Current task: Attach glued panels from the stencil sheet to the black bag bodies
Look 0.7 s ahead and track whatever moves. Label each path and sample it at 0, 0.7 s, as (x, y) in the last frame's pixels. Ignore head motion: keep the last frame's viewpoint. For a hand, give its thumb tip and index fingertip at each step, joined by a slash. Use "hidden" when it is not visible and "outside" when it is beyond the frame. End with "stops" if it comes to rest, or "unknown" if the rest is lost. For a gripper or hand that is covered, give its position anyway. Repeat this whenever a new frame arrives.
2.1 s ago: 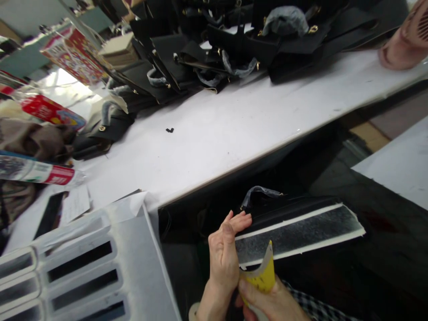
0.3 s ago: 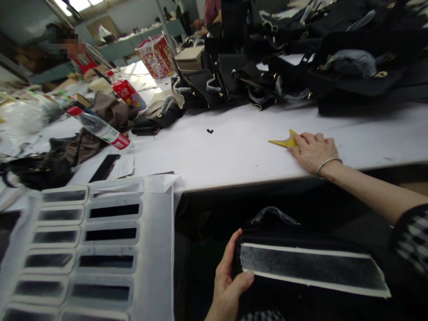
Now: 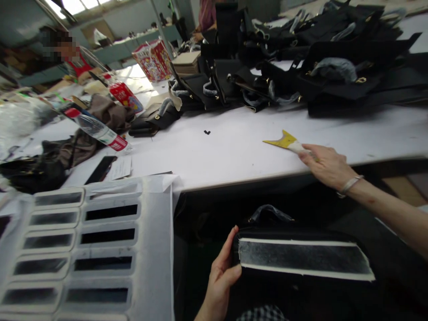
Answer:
right hand: (295, 150)/(298, 141) (348, 217)/(324, 223)

